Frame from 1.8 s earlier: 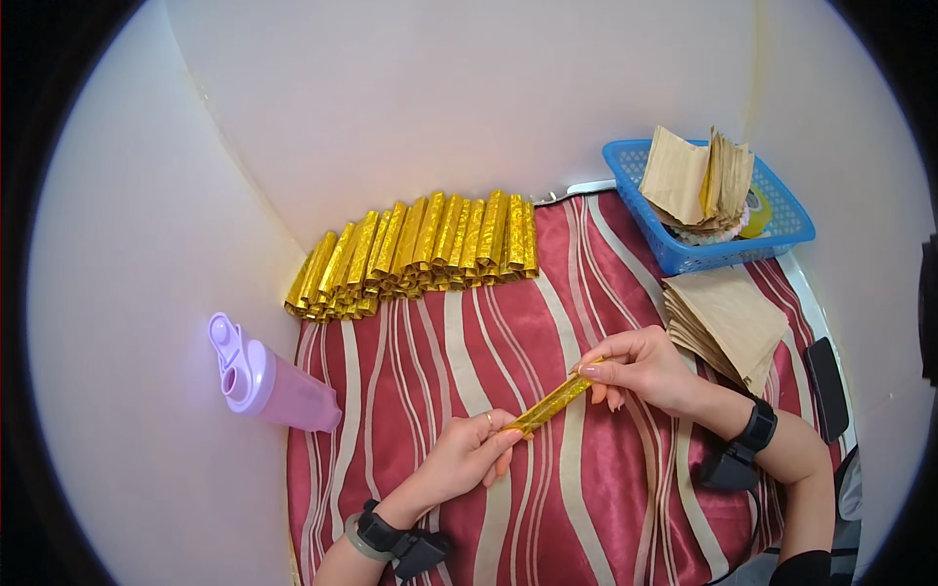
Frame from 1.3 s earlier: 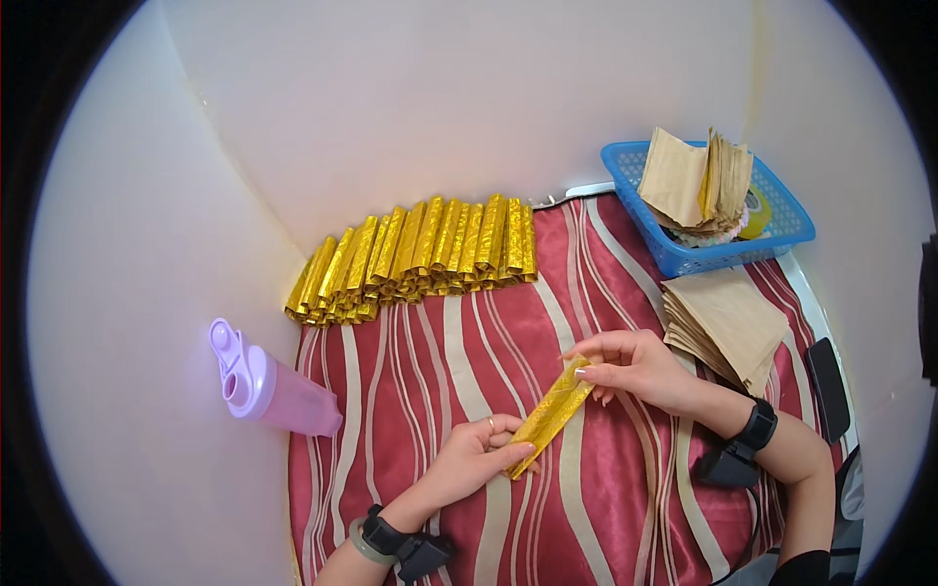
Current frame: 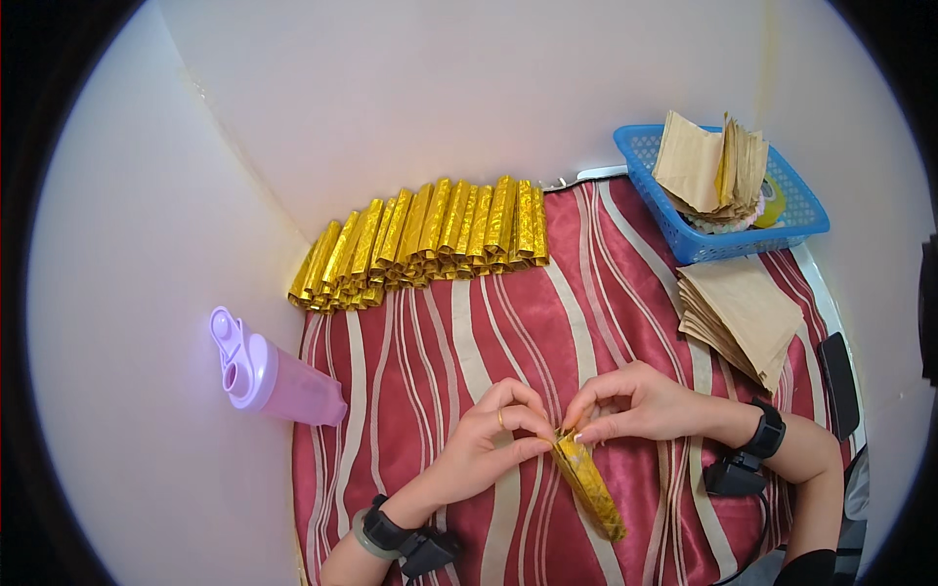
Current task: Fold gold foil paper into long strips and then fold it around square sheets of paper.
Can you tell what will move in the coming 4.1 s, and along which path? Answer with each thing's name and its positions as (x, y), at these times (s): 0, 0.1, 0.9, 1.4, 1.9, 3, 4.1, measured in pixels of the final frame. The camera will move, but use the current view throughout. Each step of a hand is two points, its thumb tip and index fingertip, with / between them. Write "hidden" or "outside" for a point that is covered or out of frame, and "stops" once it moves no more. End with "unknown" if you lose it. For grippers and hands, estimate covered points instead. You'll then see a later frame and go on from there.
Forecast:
folded gold foil paper tube: (589, 485) (579, 498) (568, 508) (568, 509) (555, 511) (533, 459) (512, 367)
left hand: (546, 449)/(549, 442) (547, 454)/(551, 445) (550, 465)/(552, 457) (552, 467)/(550, 462) (553, 462)/(553, 456) (521, 408)/(514, 392) (439, 367)/(444, 368)
right hand: (578, 437)/(567, 429) (578, 445)/(568, 438) (579, 450)/(573, 449) (577, 452)/(573, 452) (575, 453)/(565, 451) (576, 416)/(572, 411) (613, 323)/(604, 335)

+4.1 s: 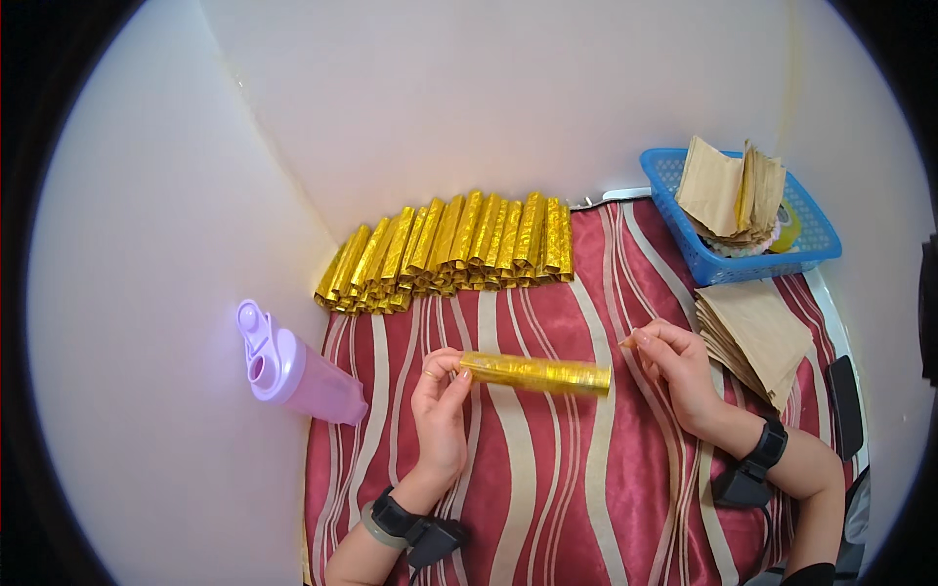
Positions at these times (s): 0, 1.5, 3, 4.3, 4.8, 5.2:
folded gold foil paper tube: (535, 375) (557, 497) (547, 505) (566, 485) (563, 489) (553, 491)
left hand: (465, 371)/(469, 372) (559, 438)/(568, 441) (566, 437)/(571, 443) (557, 431)/(561, 432) (564, 433)/(568, 433) (568, 437)/(571, 434)
right hand: (634, 337)/(624, 349) (586, 441)/(579, 436) (582, 444)/(579, 452) (575, 440)/(578, 426) (575, 444)/(576, 430) (578, 443)/(571, 417)

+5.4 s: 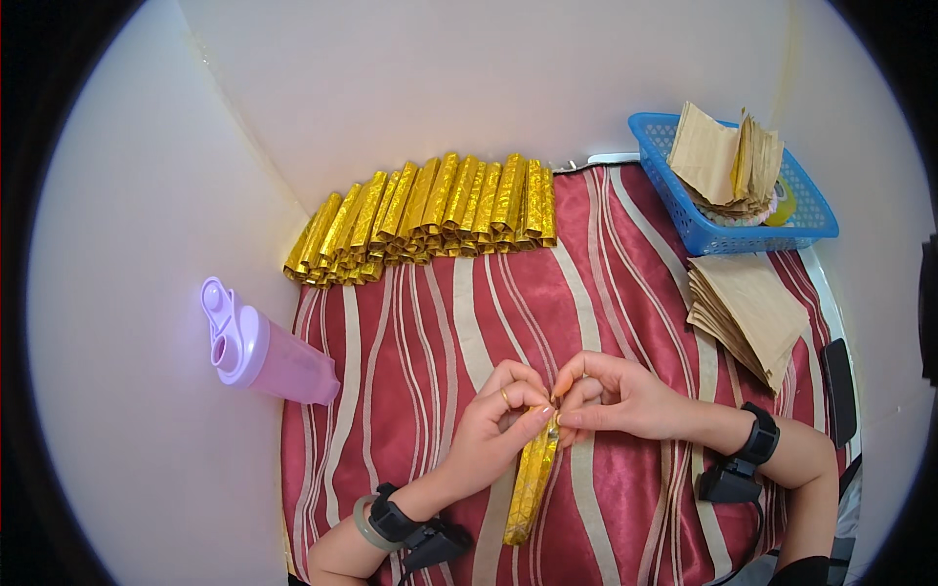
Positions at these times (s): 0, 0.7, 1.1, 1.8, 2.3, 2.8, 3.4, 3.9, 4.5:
folded gold foil paper tube: (532, 478) (529, 470) (533, 446) (539, 426) (546, 423) (540, 420) (552, 416) stops
left hand: (546, 416)/(551, 414) (542, 404)/(552, 397) (554, 431)/(554, 382) (558, 432)/(553, 366) (548, 426)/(549, 364) (541, 425)/(541, 380) (542, 425)/(551, 371) (555, 434)/(557, 372) (555, 432)/(553, 371)
right hand: (566, 419)/(551, 397) (568, 426)/(567, 416) (568, 412)/(569, 405) stops

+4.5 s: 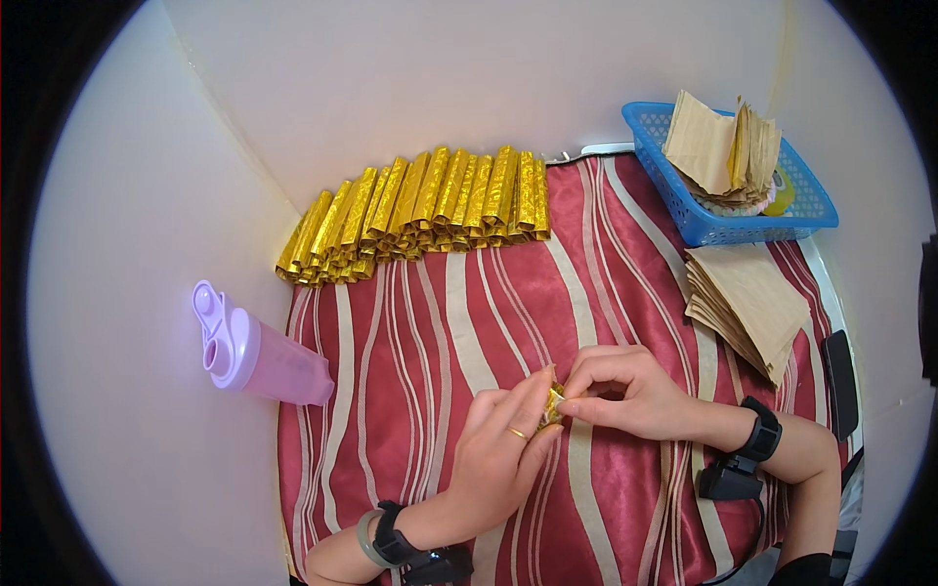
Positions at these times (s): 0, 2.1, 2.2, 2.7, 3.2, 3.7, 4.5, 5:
folded gold foil paper tube: (551, 410) (554, 417) (554, 417) (557, 422) (556, 424) (559, 429) (545, 427) (544, 422)
left hand: (551, 430)/(548, 368) (539, 424)/(541, 393) (538, 424)/(539, 397) (540, 431)/(544, 410) (537, 436)/(544, 427) (539, 440)/(545, 433) (558, 441)/(548, 401) (557, 436)/(546, 394)
right hand: (566, 411)/(561, 405) (567, 421)/(562, 414) (566, 422)/(562, 416) (566, 424)/(571, 422) (566, 426)/(570, 422) (564, 420)/(567, 413) (571, 421)/(567, 414) (569, 412)/(561, 402)

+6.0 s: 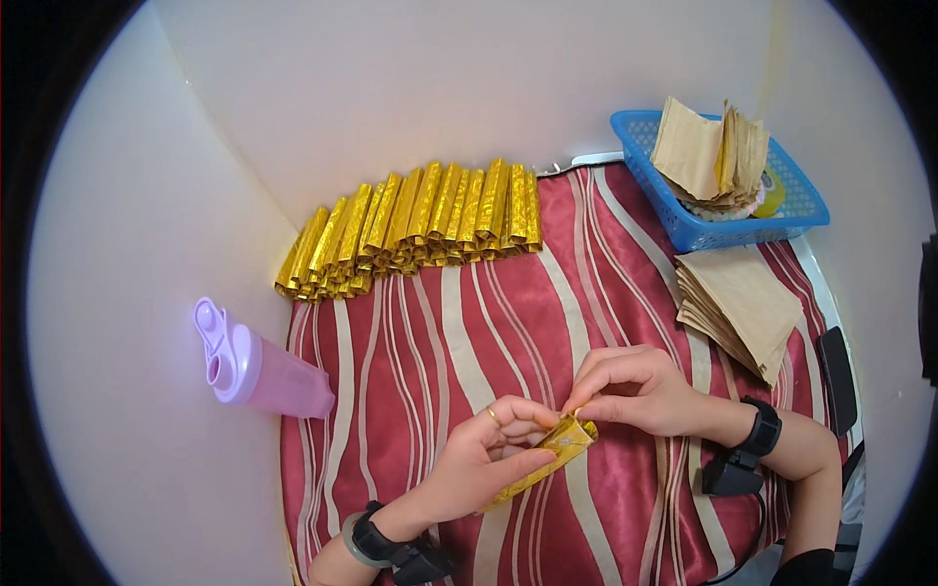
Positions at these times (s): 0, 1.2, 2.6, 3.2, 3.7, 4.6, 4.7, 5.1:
folded gold foil paper tube: (539, 461) (512, 423) (496, 380) (497, 377) (506, 368) (531, 457) (536, 457) (522, 462)
left hand: (545, 454)/(552, 416) (546, 456)/(524, 431) (532, 468)/(525, 486) (527, 465)/(524, 474) (522, 467)/(528, 470) (553, 483)/(563, 440) (551, 475)/(559, 438) (555, 471)/(564, 432)
right hand: (579, 416)/(563, 406) (574, 436)/(574, 420) (588, 475)/(564, 457) (584, 466)/(563, 450) (585, 471)/(563, 454) (573, 461)/(573, 454) (573, 456)/(574, 448) (572, 456)/(566, 444)

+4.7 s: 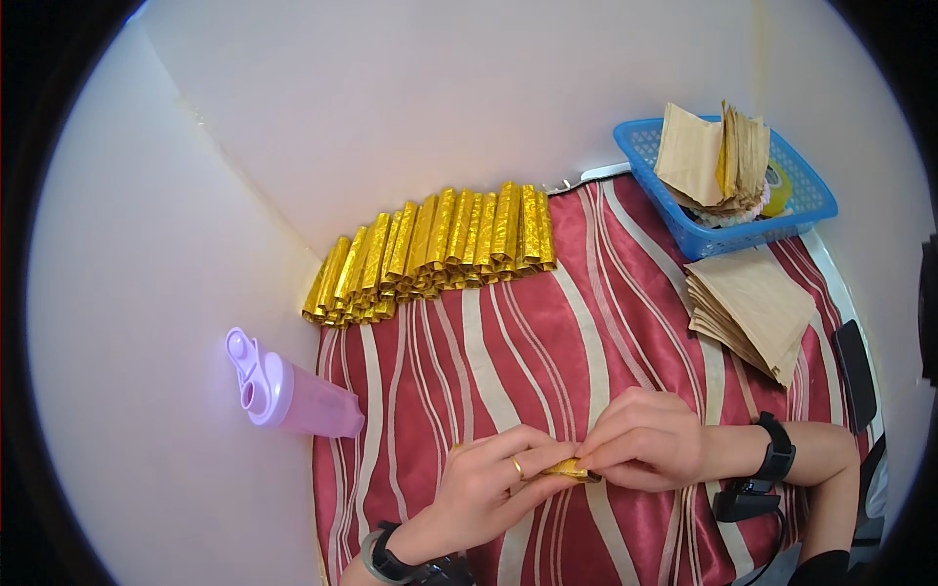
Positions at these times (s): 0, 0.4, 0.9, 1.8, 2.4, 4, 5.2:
folded gold foil paper tube: (554, 469) (542, 474) (544, 476) (543, 478) (541, 481) (546, 438) (551, 431)
left hand: (569, 486)/(576, 450) (573, 481)/(582, 444) (575, 490)/(577, 450) (578, 488)/(578, 457) (581, 488)/(580, 462) (523, 418)/(529, 401) (555, 444)/(554, 408)
right hand: (590, 467)/(589, 460) (589, 467)/(581, 456) (592, 473)/(581, 463) (592, 473)/(581, 467) (592, 478)/(574, 471) (592, 407)/(583, 394) (599, 415)/(581, 406)

